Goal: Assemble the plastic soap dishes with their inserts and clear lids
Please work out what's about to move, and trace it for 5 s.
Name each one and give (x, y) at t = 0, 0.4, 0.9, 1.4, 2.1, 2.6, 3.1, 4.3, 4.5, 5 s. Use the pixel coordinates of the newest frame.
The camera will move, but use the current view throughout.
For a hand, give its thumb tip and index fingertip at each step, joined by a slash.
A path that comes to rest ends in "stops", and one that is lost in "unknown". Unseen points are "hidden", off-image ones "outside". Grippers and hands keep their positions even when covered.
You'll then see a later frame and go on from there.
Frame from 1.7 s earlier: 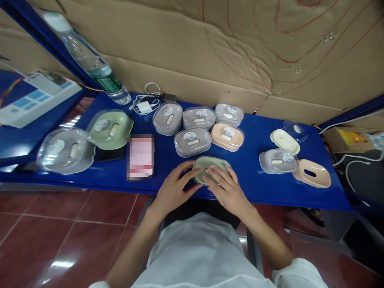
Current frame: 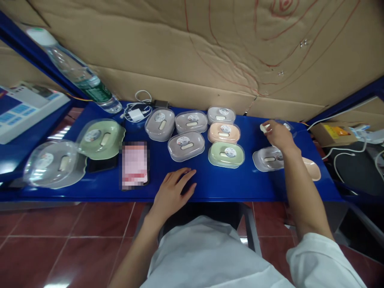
cream soap dish tray: (266, 128) (212, 177) (205, 178) (205, 179) (205, 178) hidden hidden hidden hidden hidden
peach soap dish: (310, 169) (310, 169) (304, 167) (297, 170) (302, 177) (207, 177) (203, 176) stops
clear lid with sticker: (287, 127) (287, 127) (287, 127) (287, 127) (287, 127) (287, 127) (287, 127) (301, 129) (247, 172) (204, 175)
left hand: (192, 182)/(196, 171) (194, 198)/(201, 191) (190, 192)/(191, 190) (191, 190)/(192, 189) (191, 191)/(193, 189) (190, 191)/(194, 180) (190, 190)/(191, 178) (191, 188)/(193, 177) (193, 191)/(192, 175) (192, 191)/(190, 175)
right hand: (267, 133)/(263, 125) (212, 200)/(198, 199) (293, 177)/(296, 164) (302, 149)/(305, 141) (299, 188)/(304, 185) (212, 195)/(203, 193) (204, 192)/(192, 186) (297, 137)/(304, 134) (247, 185)/(259, 170) (209, 192)/(212, 176)

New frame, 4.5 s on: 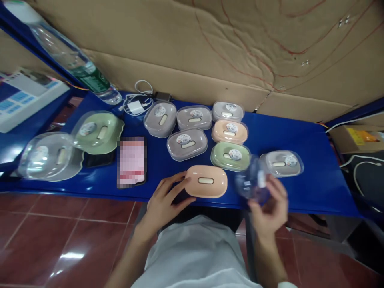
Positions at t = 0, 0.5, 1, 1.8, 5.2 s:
peach soap dish: (206, 182) (204, 182) (202, 182) (202, 180) (225, 185)
clear lid with sticker: (253, 181) (205, 180) (203, 179) (203, 178) (226, 182)
left hand: (192, 194)/(191, 178) (191, 194)/(189, 177) (191, 197)/(189, 180) (191, 195)/(187, 178) (215, 198)/(211, 182)
right hand: (252, 194)/(268, 178) (209, 197)/(213, 180) (210, 197)/(208, 182) (211, 194)/(208, 177) unknown

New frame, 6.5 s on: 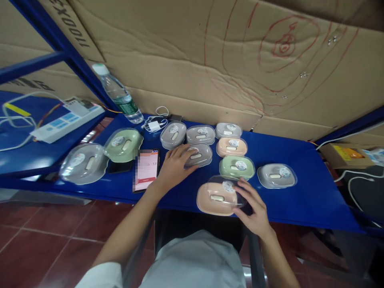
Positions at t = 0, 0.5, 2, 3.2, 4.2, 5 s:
clear lid with sticker: (228, 190) (256, 141) (270, 138) stops
clear lid with sticker: (196, 153) (205, 131) (192, 118) stops
peach soap dish: (232, 147) (232, 147) (232, 147) (236, 150) (240, 140) (253, 141)
clear lid with sticker: (233, 143) (233, 143) (235, 145) (246, 144) hidden hidden
left hand: (197, 165)/(197, 151) (216, 141)/(215, 131) (206, 150)/(205, 146) (205, 146)/(203, 145) (203, 145)/(203, 142) (199, 137)/(204, 133)
right hand: (235, 205)/(236, 188) (259, 146)/(261, 141) (233, 153)/(232, 142) (241, 155)/(235, 149) (249, 144)/(244, 142) (255, 144)/(254, 142)

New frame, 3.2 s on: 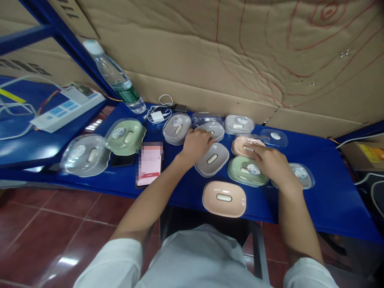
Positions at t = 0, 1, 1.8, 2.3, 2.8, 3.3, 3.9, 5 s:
cream soap dish tray: hidden hidden hidden hidden hidden hidden (206, 205) (214, 178)
peach soap dish: (224, 199) (224, 199) (224, 199) (224, 199) (224, 199) (223, 192) (218, 184) (247, 146)
gray soap dish: (212, 159) (212, 159) (212, 159) (222, 153) (222, 149) (219, 146) (213, 129) (210, 137)
gray soap dish: (211, 132) (209, 130) (208, 123) (201, 122) stops
peach soap dish: (247, 146) (253, 136) (268, 137) (279, 140) stops
left hand: (213, 140)/(210, 140) (211, 140)/(210, 136) (206, 131)/(212, 126) (227, 169)/(222, 160) (223, 163)/(225, 157) (221, 157)/(223, 154) (214, 143)/(223, 135) (220, 209)/(222, 189)
right hand: (252, 153)/(245, 145) (263, 141)/(257, 138) (269, 141)/(268, 138) (240, 182)/(237, 164) (237, 186)/(232, 164) (217, 206)/(213, 194) (214, 199)/(209, 190) (244, 191)/(251, 171)

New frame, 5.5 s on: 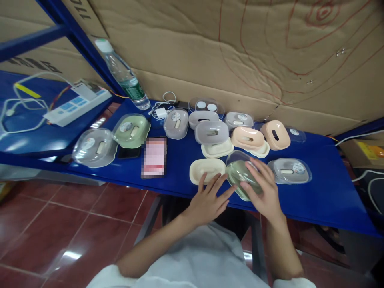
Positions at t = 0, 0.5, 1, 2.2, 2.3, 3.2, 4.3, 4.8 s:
green soap dish: (244, 181) (247, 181) (243, 172) (261, 127) stops
clear lid with sticker: (242, 169) (252, 151) stops
gray soap dish: (176, 125) (176, 125) (176, 125) (178, 119) (178, 118) (207, 164) (217, 154) (216, 154)
clear lid with sticker: (176, 118) (176, 118) (176, 118) (178, 115) (178, 114) (210, 158) (222, 144) (222, 144)
green scalloped soap dish: (132, 131) (132, 131) (132, 131) (132, 131) (132, 131) (132, 131) (137, 124) (177, 122)
clear lid with sticker: (128, 127) (128, 127) (128, 127) (128, 127) (128, 127) (128, 127) (130, 123) (134, 118)
left hand: (227, 200)/(236, 185) (241, 193)/(242, 193) (218, 197)/(226, 195) (190, 133)/(183, 114) (190, 132)/(183, 113) (208, 178)/(211, 162) (155, 133)/(140, 119) (144, 124)/(134, 117)
right hand: (245, 179)/(247, 161) (254, 177)/(250, 160) (247, 191)/(241, 178) (253, 186)/(249, 176) (247, 187)/(243, 176) (216, 176)/(208, 163) (225, 172)/(219, 171) (224, 172)/(216, 171)

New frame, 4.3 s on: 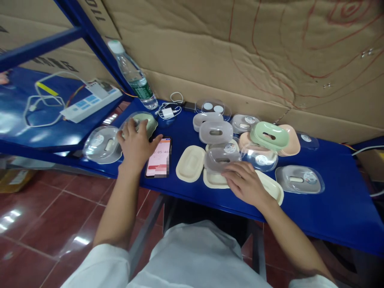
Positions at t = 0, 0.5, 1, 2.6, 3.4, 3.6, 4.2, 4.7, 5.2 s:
green scalloped soap dish: (143, 125) (181, 126) stops
clear lid with sticker: (137, 123) (140, 119) (222, 168) (267, 164) hidden hidden hidden hidden hidden
gray scalloped soap dish: (105, 145) (105, 145) (105, 145) (109, 141) (262, 161) (267, 146) (247, 150) (246, 151) (245, 152)
clear lid with sticker: (99, 142) (99, 142) (99, 142) (104, 138) (240, 151) (218, 112) (193, 115) (185, 123) (185, 123)
left hand: (160, 134)/(147, 119) (150, 125)/(141, 118) (212, 185)/(220, 174) (125, 141)/(101, 132) (246, 171)/(248, 137) (226, 132)/(223, 110) (211, 131)/(210, 117) (225, 147)/(228, 132) (234, 168)/(249, 155)
right hand: (228, 177)/(222, 176) (227, 177)/(219, 176) (237, 176)/(228, 172) (225, 174)/(223, 168) (277, 167)/(277, 126) (283, 147)/(280, 122) (251, 167)/(270, 133) (242, 173)/(272, 138) (238, 179)/(272, 140)

